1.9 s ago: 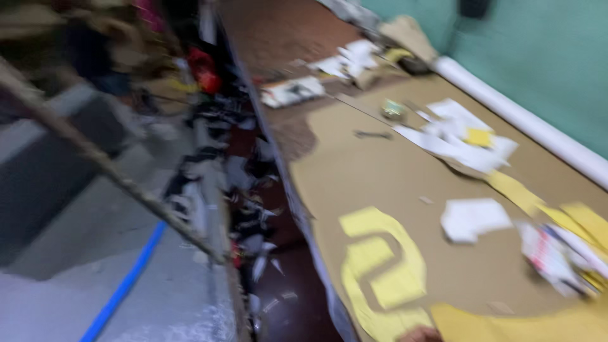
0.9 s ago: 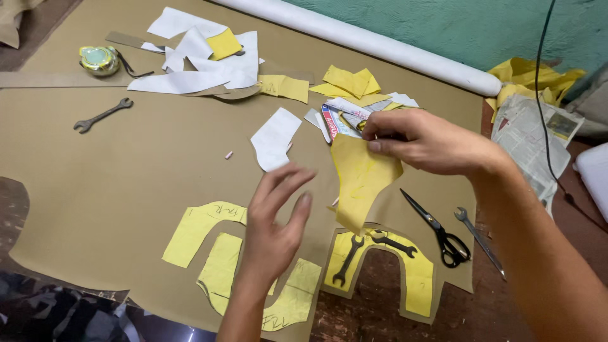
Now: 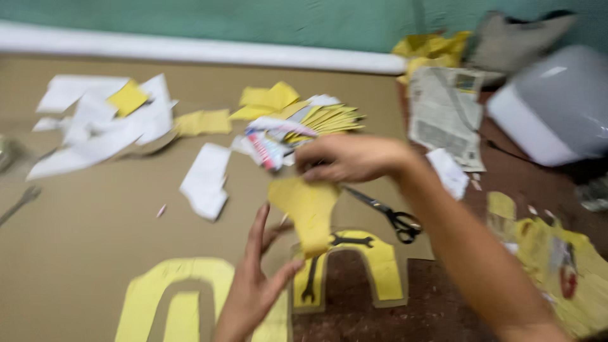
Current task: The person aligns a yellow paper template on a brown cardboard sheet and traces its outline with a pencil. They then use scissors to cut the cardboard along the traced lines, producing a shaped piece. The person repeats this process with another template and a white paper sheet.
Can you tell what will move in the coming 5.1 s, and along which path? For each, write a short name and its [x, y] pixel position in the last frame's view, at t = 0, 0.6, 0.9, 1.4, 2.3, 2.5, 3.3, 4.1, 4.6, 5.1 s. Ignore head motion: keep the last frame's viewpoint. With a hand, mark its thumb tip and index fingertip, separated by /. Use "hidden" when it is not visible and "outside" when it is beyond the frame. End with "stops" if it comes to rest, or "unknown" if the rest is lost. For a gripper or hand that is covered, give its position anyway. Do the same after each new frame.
yellow paper piece with narrow middle: [307, 209] [409, 226] [440, 231] [476, 85] [438, 106] hidden hidden hidden hidden hidden
left hand: [286, 264]/[262, 221] [353, 288]/[350, 270] [367, 259]/[361, 245] [357, 232]/[351, 221] [354, 315]/[347, 304] [328, 308]/[321, 291] [328, 286]/[325, 259] [377, 293]/[358, 257] [376, 297]/[360, 256] [377, 295]/[364, 257]
right hand: [309, 182]/[307, 177] [384, 294]/[375, 281] [435, 236]/[429, 226] [479, 94]/[477, 94] [421, 233]/[416, 224] [400, 261]/[394, 244] [386, 299]/[381, 271] [388, 296]/[382, 270] [394, 288]/[387, 268] [391, 295]/[385, 271]

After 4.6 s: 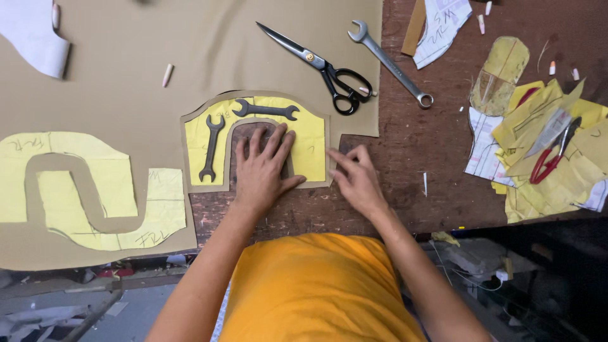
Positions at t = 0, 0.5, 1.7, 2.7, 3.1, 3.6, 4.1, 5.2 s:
small dark open-end wrench: [211, 148] [211, 148] [211, 148] [211, 148] [211, 148] [211, 148] [211, 148] [112, 123]
small dark open-end wrench: [266, 110] [266, 110] [266, 110] [266, 110] [266, 110] [266, 110] [262, 107] [291, 105]
left hand: [302, 181]/[290, 132] [302, 180]/[294, 135] [114, 123]/[106, 98] [291, 153]/[301, 135] [291, 153]/[301, 127] [256, 153]/[259, 136] [116, 178]/[113, 164] [139, 130]/[136, 117]
right hand: [331, 171]/[329, 147] [323, 180]/[324, 150] [317, 183]/[316, 154] [332, 173]/[335, 149] [356, 112]/[364, 81] [310, 110]/[308, 91] [282, 112]/[280, 100] [294, 118]/[300, 112]

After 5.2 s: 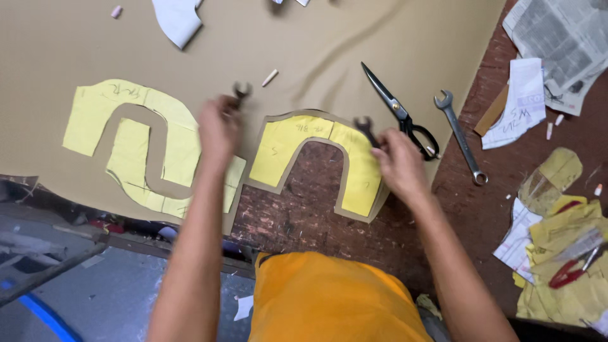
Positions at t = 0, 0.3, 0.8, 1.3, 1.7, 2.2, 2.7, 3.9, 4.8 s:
yellow U-shaped paper template: [325, 128] [325, 128] [326, 124] [344, 127] [307, 195] [287, 199] [303, 215] [296, 196] [290, 173]
tan U-shaped cutout with white back: [322, 140] [322, 140] [324, 137] [348, 145] [326, 175] [295, 176] [313, 197] [310, 225] [308, 215]
small dark open-end wrench: [235, 105] [211, 94] [209, 103] stops
small dark open-end wrench: [373, 141] [420, 197] [427, 200] stops
left hand: [238, 115]/[240, 104] [233, 107]/[235, 87] [294, 131]/[293, 113] [306, 160]/[304, 135] [336, 230]/[321, 211] [270, 206]/[261, 189] [286, 174]/[277, 156] [257, 169]/[249, 169] [359, 234]/[357, 204]
right hand: [375, 152]/[381, 149] [421, 205]/[429, 196] [366, 182]/[393, 155] [408, 166]/[407, 147] [332, 134]/[309, 101] [391, 192]/[393, 175] [375, 235]/[378, 220] [406, 175]/[414, 160] [434, 154]/[445, 143]

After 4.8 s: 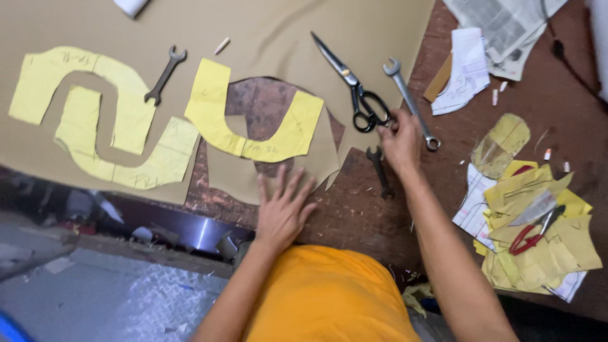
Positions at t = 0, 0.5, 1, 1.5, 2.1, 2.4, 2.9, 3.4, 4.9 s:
tan U-shaped cutout with white back: [264, 190] [290, 202] [295, 201] stops
small white chalk piece: hidden hidden [352, 177] [301, 183] [228, 196] [229, 190] [263, 193] [301, 196] [318, 198]
left hand: [315, 207]/[312, 177] [273, 206]/[270, 182] [242, 214]/[229, 193] [223, 204]/[223, 180] [227, 201]/[230, 171] [227, 204]/[233, 173] [227, 201]/[232, 173] [277, 206]/[288, 196] [297, 199]/[309, 171]
right hand: [385, 131]/[394, 119] [375, 169]/[375, 158] [333, 204]/[346, 174] [308, 196]/[308, 186] [242, 198]/[242, 190] [242, 196]/[240, 191] [275, 198]/[275, 193] [311, 200]/[313, 195] [325, 202]/[323, 198]

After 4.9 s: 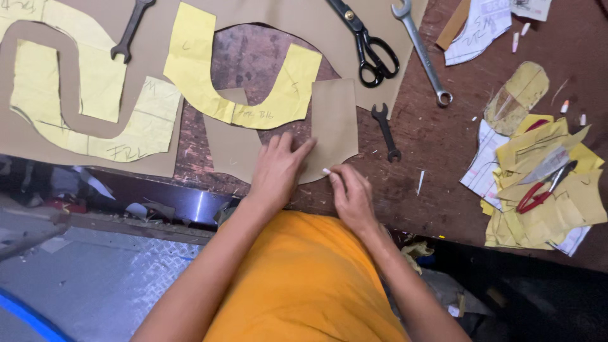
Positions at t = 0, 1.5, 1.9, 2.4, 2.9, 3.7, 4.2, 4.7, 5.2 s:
small white chalk piece: [327, 171] [291, 171] [297, 174] [307, 173] [294, 192] [300, 176] [300, 174] [305, 171] [333, 167]
left hand: [302, 171]/[316, 139] [283, 184]/[287, 164] [283, 184]/[288, 162] [283, 182]/[291, 161] [284, 185]/[297, 161] [282, 178]/[298, 160] [288, 185]/[301, 161] [285, 173]/[305, 159] [287, 171]/[306, 159]
right hand: [333, 174]/[332, 169] [295, 173]/[295, 171] [300, 175]/[300, 173] [309, 176]/[310, 173] [297, 190]/[296, 188] [302, 183]/[302, 181] [303, 177]/[304, 174] [307, 173]/[308, 170] [309, 176]/[309, 173]

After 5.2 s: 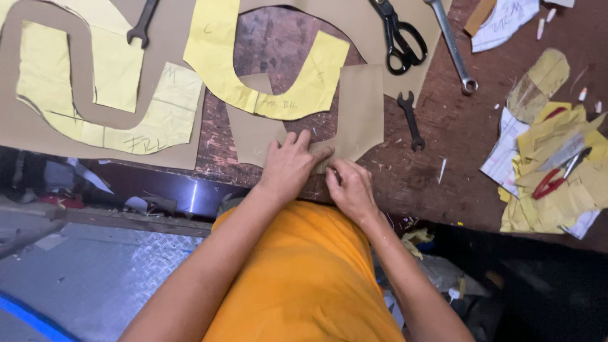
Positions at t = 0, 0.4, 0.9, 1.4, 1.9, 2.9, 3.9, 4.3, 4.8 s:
tan U-shaped cutout with white back: [336, 152] [336, 152] [336, 152] [375, 197] [381, 156] [414, 154] outside outside [466, 202]
small white chalk piece: [353, 156] [375, 152] [410, 160] [447, 169] hidden hidden hidden hidden hidden
left hand: [309, 162]/[327, 148] [300, 168]/[318, 142] [265, 180]/[230, 155] [283, 204]/[274, 192] [328, 190]/[304, 172] [359, 149]/[334, 136] [459, 213]/[449, 181] [510, 234]/[495, 207] [348, 178]/[350, 151]
right hand: [332, 166]/[332, 163] [382, 159]/[379, 152] [386, 138]/[390, 141] [394, 153]/[378, 137] [352, 163]/[367, 130] [376, 159]/[381, 152] [513, 182]/[479, 153] [550, 184]/[529, 173] [421, 171]/[417, 170]

